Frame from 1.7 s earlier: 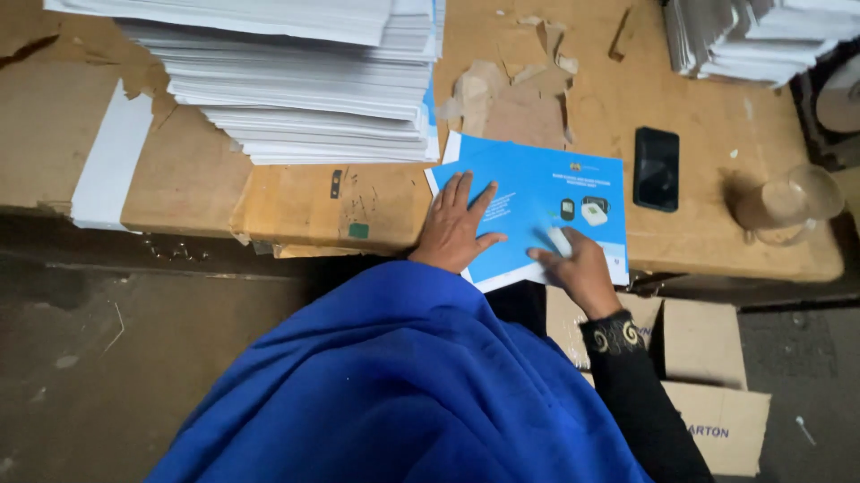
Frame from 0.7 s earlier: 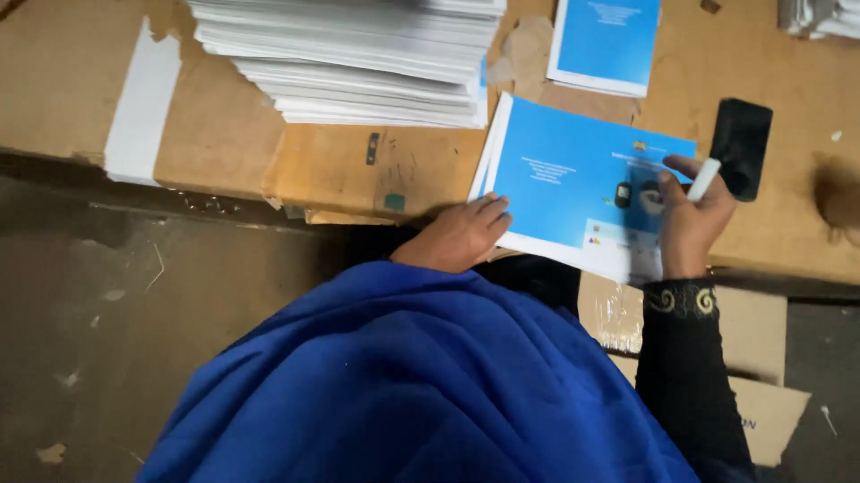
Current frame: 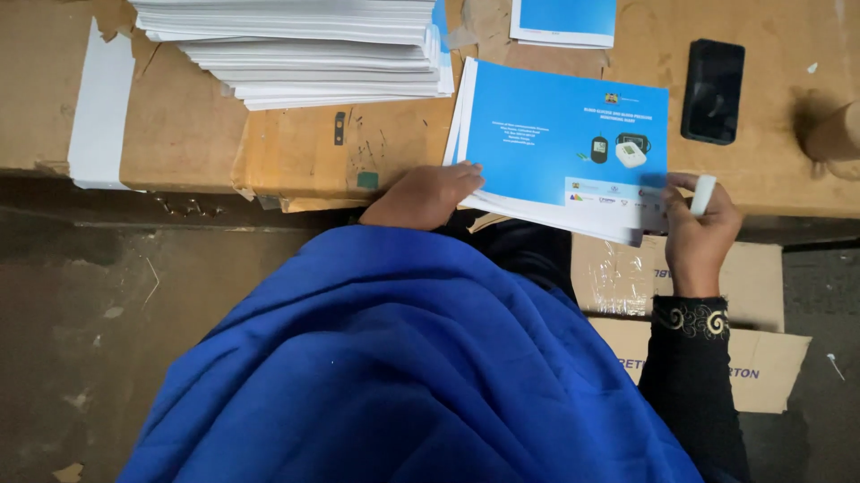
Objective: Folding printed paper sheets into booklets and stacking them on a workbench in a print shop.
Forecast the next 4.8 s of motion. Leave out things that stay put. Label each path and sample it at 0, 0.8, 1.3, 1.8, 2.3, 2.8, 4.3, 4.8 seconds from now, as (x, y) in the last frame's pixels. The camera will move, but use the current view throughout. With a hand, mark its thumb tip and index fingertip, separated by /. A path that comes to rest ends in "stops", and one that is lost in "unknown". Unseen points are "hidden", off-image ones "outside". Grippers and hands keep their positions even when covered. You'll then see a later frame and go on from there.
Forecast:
white folding stick: (701, 196) (779, 192) (709, 181) (683, 185) (629, 207) (548, 232) (623, 247) (598, 263)
blue printed cover sheet: (564, 150) (637, 143) (622, 135) (612, 120) (624, 107) (556, 115) (575, 206) (553, 272)
left hand: (446, 197)/(484, 177) (492, 87)/(479, 78) (488, 131)/(477, 97) (481, 129)/(468, 108) (487, 137)/(467, 129) (495, 148)/(465, 109) (552, 211)/(554, 190) (564, 200)/(555, 200)
right hand: (669, 189)/(671, 179) (717, 164)/(775, 162) (657, 177)/(670, 183) (642, 177)/(650, 182) (601, 196)/(619, 181) (530, 233)/(516, 176) (626, 219)/(626, 196) (574, 227)/(588, 211)

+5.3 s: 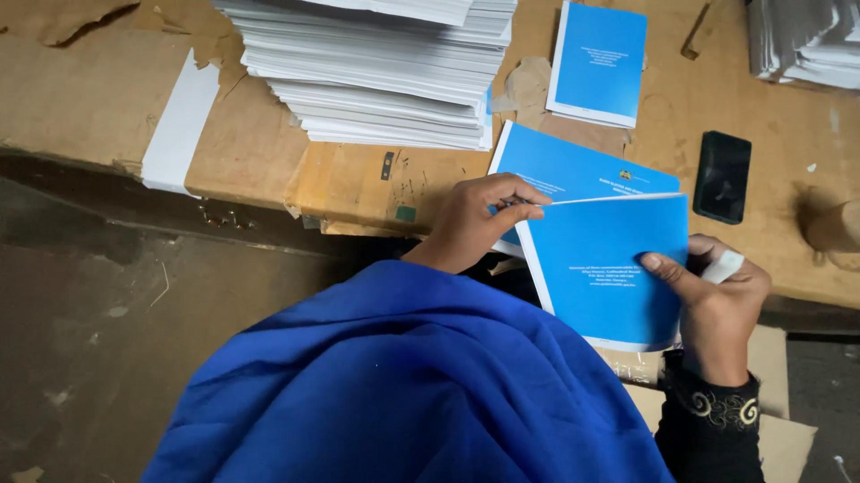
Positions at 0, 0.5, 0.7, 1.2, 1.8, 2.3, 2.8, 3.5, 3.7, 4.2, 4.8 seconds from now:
white folding stick: (722, 267) (683, 217) (624, 171) (595, 175) (595, 232) (577, 173) (597, 229) (620, 239) (636, 238) (713, 177) (665, 143)
blue printed cover sheet: (605, 268) (584, 246) (566, 212) (554, 207) (550, 199) (554, 194) (561, 197) (559, 215) (559, 216) (634, 105) (620, 62)
left hand: (539, 208)/(549, 201) (533, 187)/(539, 171) (517, 157)/(522, 159) (548, 216)/(548, 183) (565, 235)/(550, 179) (562, 234)/(551, 178) (558, 233)/(550, 178) (561, 233)/(548, 182) (559, 234)/(548, 183) (524, 209)/(522, 162) (500, 219)/(506, 190)
right hand: (644, 258)/(668, 249) (621, 219)/(640, 215) (581, 181)/(606, 170) (562, 188)/(595, 178) (597, 239)/(594, 228) (577, 173)/(581, 172) (601, 229)/(602, 229) (622, 246)/(625, 237) (589, 246)/(608, 246) (675, 173)/(698, 174) (646, 147)/(667, 135)

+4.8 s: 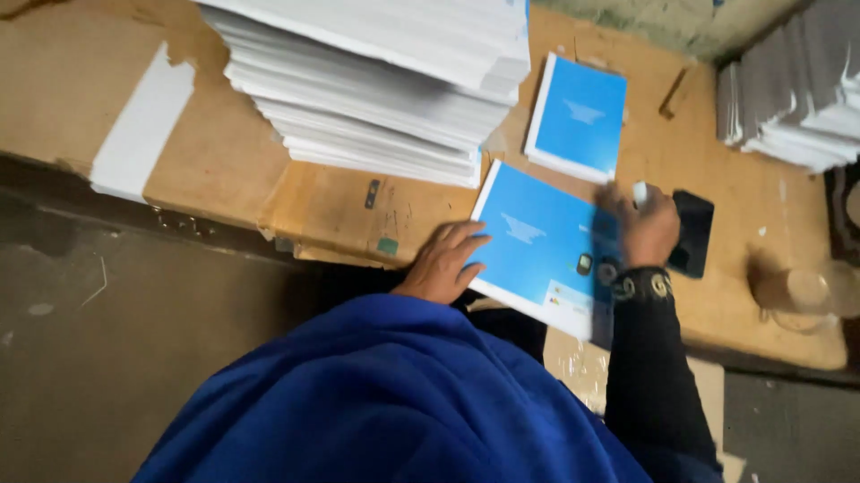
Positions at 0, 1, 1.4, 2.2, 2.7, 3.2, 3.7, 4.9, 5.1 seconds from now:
white folding stick: (640, 196) (653, 334) (653, 337) (745, 328) (708, 302) (654, 313) (556, 332) (621, 364) (621, 367)
blue printed cover sheet: (548, 248) (571, 261) (571, 261) (702, 317) (647, 270) (636, 235) (583, 250) (620, 342) (618, 341)
left hand: (484, 263)/(492, 236) (499, 302)/(514, 285) (509, 298)/(516, 287) (577, 246)/(575, 263) (533, 219)/(527, 183) (517, 239)/(498, 229) (536, 266)/(525, 257) (562, 360)/(584, 322) (565, 351)/(580, 324)
right hand: (623, 198)/(642, 188) (628, 330)/(635, 325) (626, 331)/(635, 324) (694, 304)/(719, 313) (660, 284)/(675, 302) (636, 296)/(641, 300) (535, 333)/(550, 281) (621, 337)/(633, 336) (620, 337)/(633, 340)

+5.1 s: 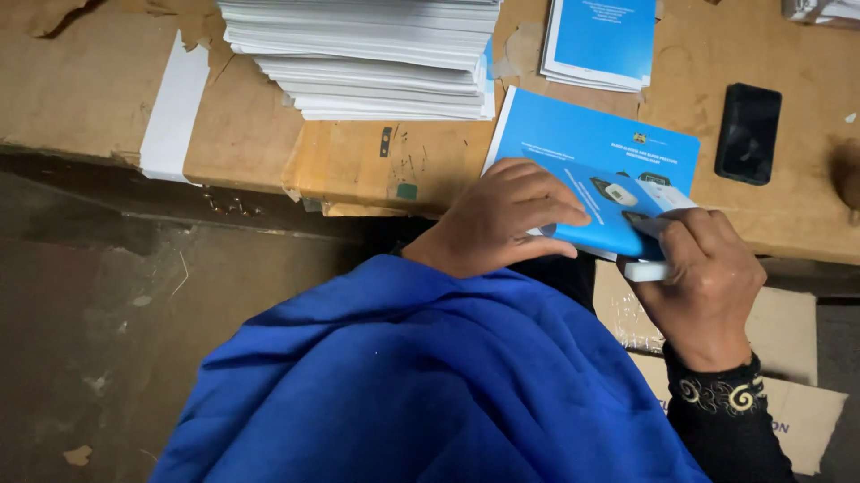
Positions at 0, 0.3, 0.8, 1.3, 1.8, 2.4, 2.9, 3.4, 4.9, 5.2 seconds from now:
white folding stick: (646, 271) (638, 277) (657, 267) (691, 206) (611, 157) (624, 159) (612, 210) (564, 117) (756, 72) (643, 61)
blue printed cover sheet: (607, 212) (599, 218) (578, 242) (579, 215) (561, 181) (554, 177) (550, 166) (556, 172) outside (586, 14)
left hand: (575, 255)/(587, 221) (580, 237)/(580, 230) (582, 205)/(577, 177) (521, 168)/(537, 158) (511, 137)/(514, 143) (575, 208)/(554, 147) (575, 207)/(557, 144) (570, 202)/(556, 142) (537, 198)/(532, 143) (525, 233)/(525, 197)
right hand: (644, 241)/(657, 240) (625, 247)/(642, 236) (607, 246)/(615, 246) (625, 207)/(641, 196) (573, 168)/(609, 153) (625, 160)/(620, 148) (626, 211)/(618, 212) (572, 113)/(568, 115) (714, 65)/(731, 99) (620, 65)/(634, 72)

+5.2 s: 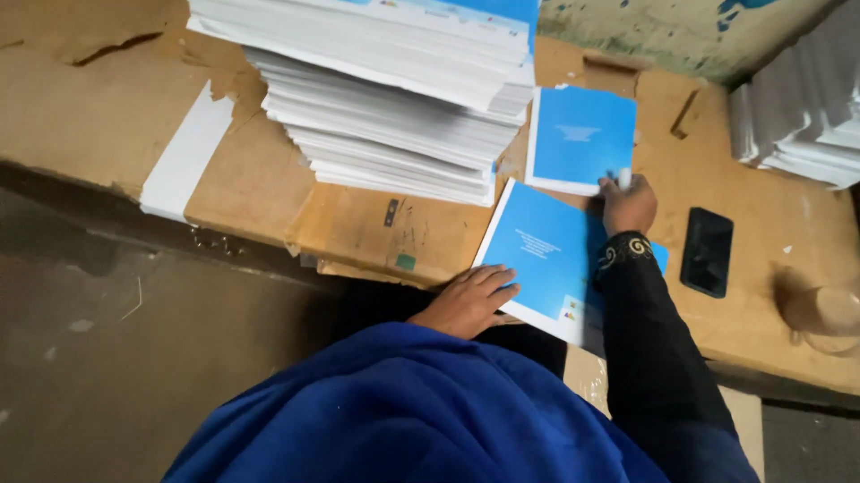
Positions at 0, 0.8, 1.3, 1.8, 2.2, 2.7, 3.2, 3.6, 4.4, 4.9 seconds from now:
white folding stick: (623, 180) (664, 343) (633, 336) (630, 336) (631, 336) (637, 346) (807, 382) (691, 332) (666, 361) (642, 388)
blue printed cover sheet: (582, 140) (592, 161) stops
blue printed cover sheet: (562, 262) (582, 282) (583, 283) (583, 281) (585, 279) (605, 284) (722, 329) (658, 291) (625, 277) (607, 353)
left hand: (516, 322)/(519, 288) (494, 289)/(500, 255) (480, 275)/(476, 246) (473, 277)/(478, 244) (473, 275)/(481, 243) (490, 243)/(534, 258) (578, 220)/(568, 217) (543, 246)/(525, 225) (540, 294)/(525, 263) (535, 303)/(531, 280)
right hand: (604, 180)/(616, 187) (644, 342)/(650, 339) (609, 336)/(622, 325) (609, 336)/(620, 328) (609, 336)/(621, 329) (623, 348)/(623, 328) (741, 359)/(779, 353) (655, 324)/(682, 317) (542, 342)/(565, 292) (611, 358)/(609, 331)

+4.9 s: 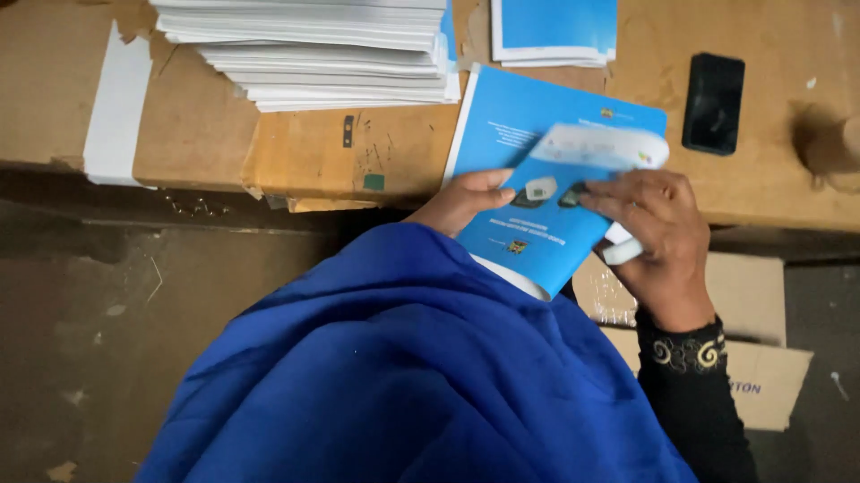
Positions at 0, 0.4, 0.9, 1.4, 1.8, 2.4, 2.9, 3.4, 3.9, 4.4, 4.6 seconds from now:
white folding stick: (622, 251) (637, 254) (627, 271) (609, 283) (675, 211) (578, 119) (573, 121) (580, 190) (543, 114) (570, 165) (604, 196)
blue printed cover sheet: (558, 208) (589, 191) (585, 202) (562, 246) (569, 215) (530, 162) (519, 166) stops
left hand: (512, 192)/(509, 171) (546, 245)/(558, 181) (552, 229)/(555, 207) (557, 215)/(546, 214) (498, 170)/(504, 161) (465, 123)/(470, 110) (536, 193)/(529, 140) stops
right hand: (586, 226)/(582, 198) (628, 227)/(630, 199) (624, 238)/(623, 214) (575, 249)/(586, 229) (609, 204)/(637, 199) (541, 137)/(568, 128) (544, 121)/(560, 117) (588, 193)/(581, 185) (549, 105)/(553, 115) (574, 164)/(578, 165) (611, 201)/(616, 199)

